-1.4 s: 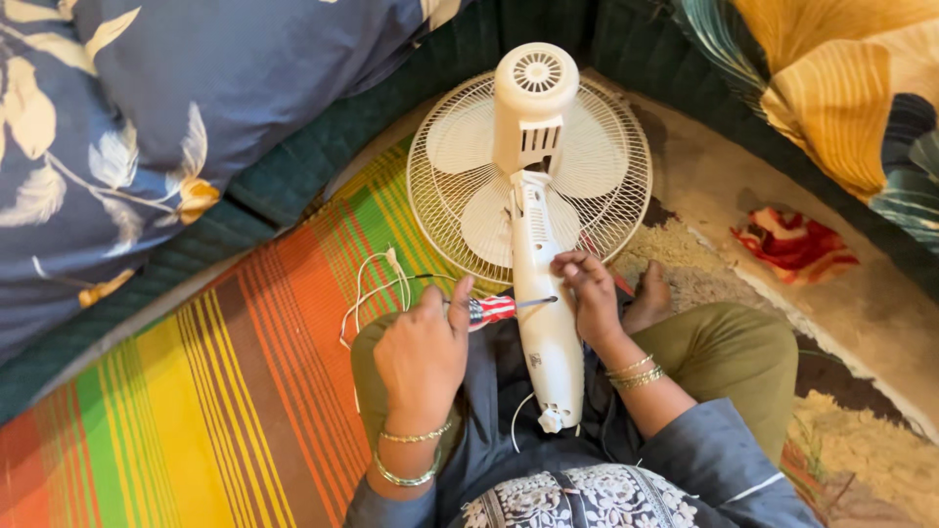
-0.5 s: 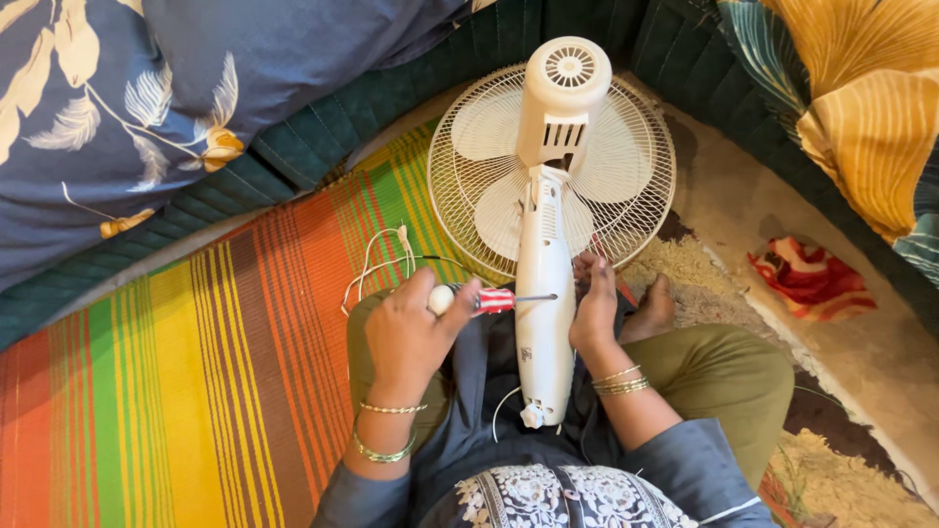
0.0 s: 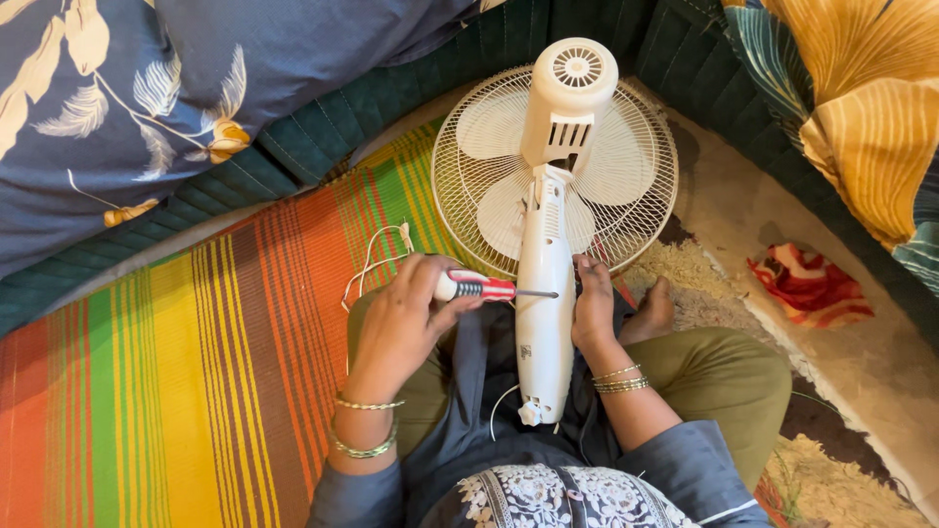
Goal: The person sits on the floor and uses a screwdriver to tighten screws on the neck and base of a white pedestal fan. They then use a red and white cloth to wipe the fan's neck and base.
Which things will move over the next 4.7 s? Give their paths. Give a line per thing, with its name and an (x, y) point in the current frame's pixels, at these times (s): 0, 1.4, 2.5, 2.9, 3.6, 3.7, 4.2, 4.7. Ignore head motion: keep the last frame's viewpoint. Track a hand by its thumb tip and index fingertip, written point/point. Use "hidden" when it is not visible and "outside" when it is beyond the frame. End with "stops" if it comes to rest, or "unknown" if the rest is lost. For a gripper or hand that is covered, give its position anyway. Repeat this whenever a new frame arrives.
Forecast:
white pedestal fan: (549, 208) (528, 208) (489, 204) (504, 204) (510, 204) (507, 203) (513, 201) (515, 200)
screwdriver with stars-and-stripes handle: (493, 289) (486, 282) (537, 283) (530, 287) (545, 285) (545, 280) (542, 293) (523, 286)
left hand: (466, 297)/(448, 279) (486, 260)/(494, 252) (542, 300)/(547, 278) (546, 304)/(541, 276) stops
right hand: (584, 264)/(575, 260) (495, 300)/(495, 252) (578, 297)/(545, 267) (560, 328)/(533, 290) (544, 298)/(568, 277) (535, 295)/(571, 268) (535, 328)/(554, 281) (576, 317)/(541, 271)

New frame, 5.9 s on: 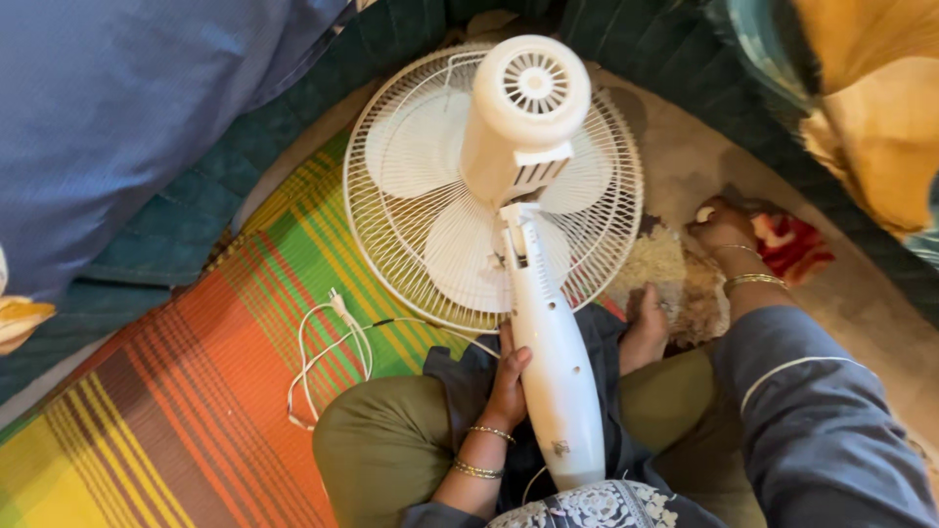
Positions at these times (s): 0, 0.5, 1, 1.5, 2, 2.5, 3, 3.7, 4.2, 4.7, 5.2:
white pedestal fan: (525, 249) (522, 249) (525, 255) (526, 260) (526, 261) (529, 260) (528, 264) (507, 277) (521, 269) (525, 278) (575, 360)
screwdriver with stars-and-stripes handle: (704, 217) (697, 213) (596, 301) (597, 323) (603, 312) (612, 319) (710, 306) (564, 343) (568, 319) (569, 306) hidden
left hand: (521, 352)/(528, 315) (529, 354)/(533, 319) (541, 369)/(544, 332) (548, 373)/(548, 338) (547, 376)/(549, 339) (549, 376)/(549, 338) (556, 374)/(552, 337) (556, 360)/(559, 326) (554, 346)/(551, 320) (546, 333)/(544, 309) (556, 340)/(536, 280)
right hand: (686, 226)/(701, 212) (685, 225)/(695, 207) (586, 314)/(586, 298) (589, 341)/(586, 325) (591, 334)/(584, 315) (598, 338)/(593, 321) (679, 342)/(690, 325) (569, 342)/(588, 332) (536, 308)/(556, 296) (528, 282)/(565, 260) (482, 301)/(489, 278)

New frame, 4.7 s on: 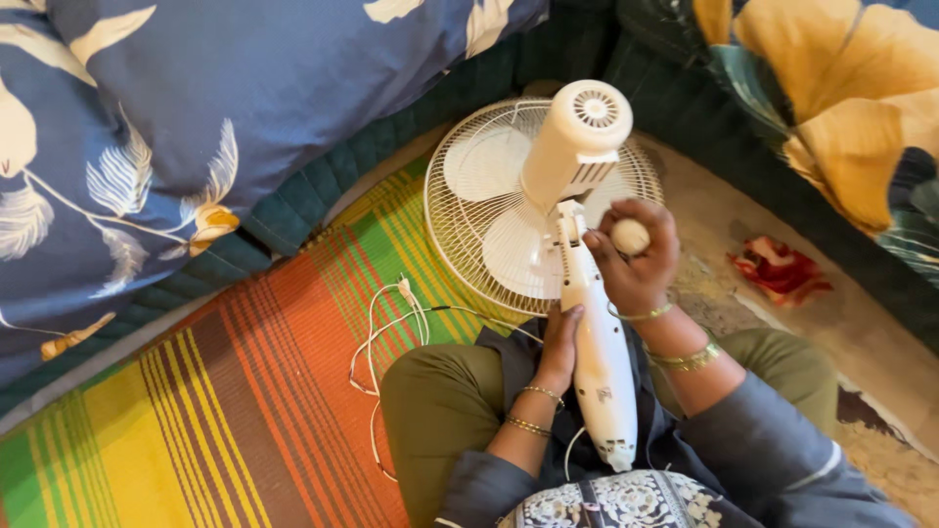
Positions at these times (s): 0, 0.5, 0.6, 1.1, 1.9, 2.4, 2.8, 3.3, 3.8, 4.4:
white pedestal fan: (575, 241) (640, 241) (649, 238) (618, 218) (604, 231) (622, 239) (622, 239) (622, 239) (622, 239) (584, 237)
screwdriver with stars-and-stripes handle: (618, 246) hidden hidden hidden hidden (637, 244) (646, 242) (646, 246) (684, 250) (651, 271)
left hand: (579, 310)/(575, 294) (631, 220)/(614, 189) (657, 212)/(648, 202) (726, 251)/(711, 257) (766, 227)/(735, 218) (644, 215)/(638, 218) (654, 211)/(646, 201) (608, 212)/(642, 212) (662, 233)/(704, 206) (600, 288)/(569, 271)
right hand: (586, 230)/(616, 210) (545, 251)/(551, 235) (554, 253)/(551, 231) (584, 274)/(592, 277) (590, 265)/(591, 265) (593, 280)/(589, 266) (597, 273)/(597, 262) (608, 270)/(616, 247) (751, 256)/(718, 212) (681, 291)/(699, 253)

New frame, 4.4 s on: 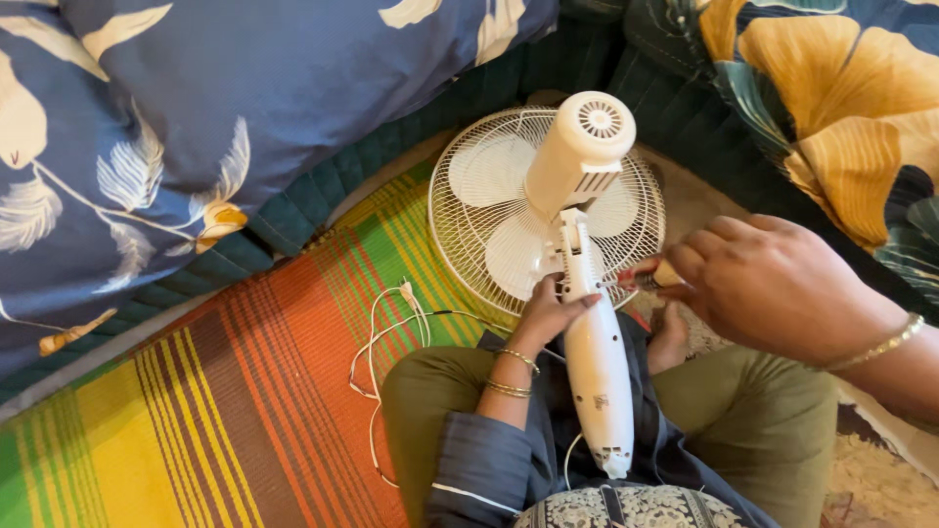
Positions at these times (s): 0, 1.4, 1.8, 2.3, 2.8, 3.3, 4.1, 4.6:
screwdriver with stars-and-stripes handle: (638, 277) (762, 259) (789, 318) (709, 299) (698, 300) (685, 298) (655, 288) (624, 263)
left hand: (593, 297)/(564, 281) (560, 267)/(552, 249) (561, 258)/(551, 248) (564, 259)/(564, 260) (566, 261)/(562, 259) (568, 262)/(565, 260) (569, 263)/(566, 262) (566, 261)/(560, 256)
right hand: (667, 297)/(685, 260) (706, 272)/(752, 262) (877, 292)/(849, 283) (776, 316)/(783, 277) (766, 326)/(763, 299) (753, 336)/(756, 280) (673, 323)/(694, 282) (617, 276)/(651, 238)

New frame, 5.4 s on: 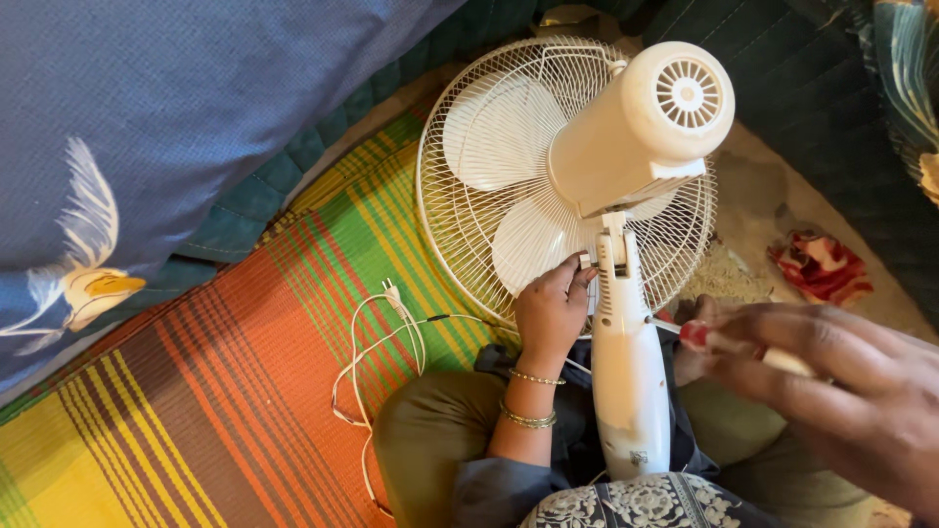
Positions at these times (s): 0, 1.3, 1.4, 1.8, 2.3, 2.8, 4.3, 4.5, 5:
white pedestal fan: (619, 261) (618, 241) (606, 236) (610, 234) (617, 251) stops
screwdriver with stars-and-stripes handle: (700, 336) (663, 273) (676, 294) (706, 310) (755, 335) (824, 372) (370, 389) (373, 395) (399, 397)
red and white cloth: (820, 267) (820, 267) (820, 267) (820, 267) (820, 267) (820, 267) (814, 256) (815, 253) (800, 196)
left hand: (590, 267)/(578, 256) (649, 310)/(653, 294) (632, 297)/(645, 281) (644, 298)/(649, 268) (780, 333)/(767, 293) (792, 396)/(808, 344) (426, 360)/(407, 337) (419, 359)/(386, 337) (408, 351)/(392, 336)
right hand: (761, 385)/(725, 350) (719, 374)/(675, 315) (741, 376)/(712, 321) (765, 367)/(751, 324) (746, 342)/(778, 342) (730, 324)/(724, 329) (787, 238)/(793, 235) (788, 242)/(796, 241) (818, 195)/(814, 183)

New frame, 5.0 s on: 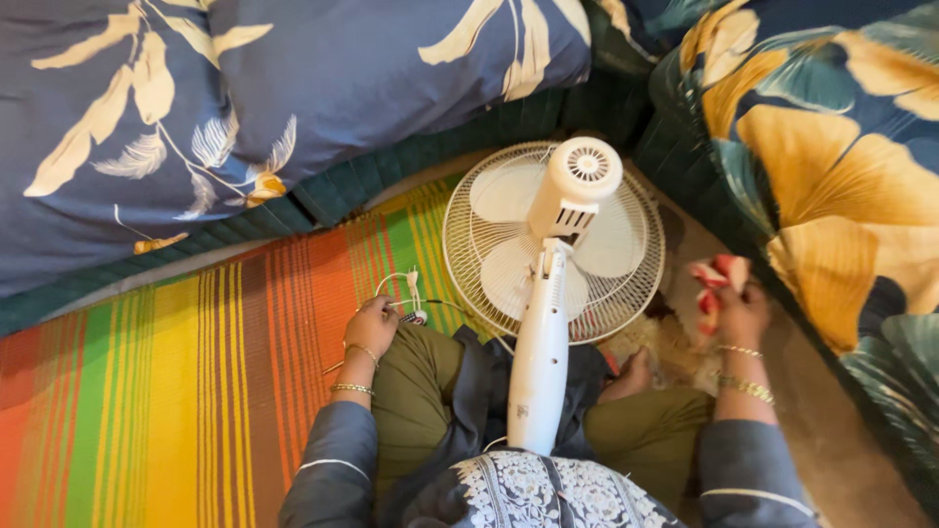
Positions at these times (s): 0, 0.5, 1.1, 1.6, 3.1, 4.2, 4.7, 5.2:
red and white cloth: (720, 286) (620, 317) (600, 328) (606, 346) (555, 341) (536, 280) (543, 275) (534, 301)
left hand: (397, 313)/(391, 302) (549, 370)/(514, 306) (569, 381)/(536, 312) (566, 363)/(549, 315) (608, 508)/(640, 437) (560, 325)/(548, 275) (561, 283)/(551, 234) (558, 326)/(537, 282)
right hand: (718, 278)/(720, 271) (622, 316)/(634, 307) (633, 308)/(615, 294) (654, 320)/(611, 303) (611, 316)/(612, 323) (556, 306)/(558, 274) (560, 273)/(559, 246) (557, 322)/(558, 290)

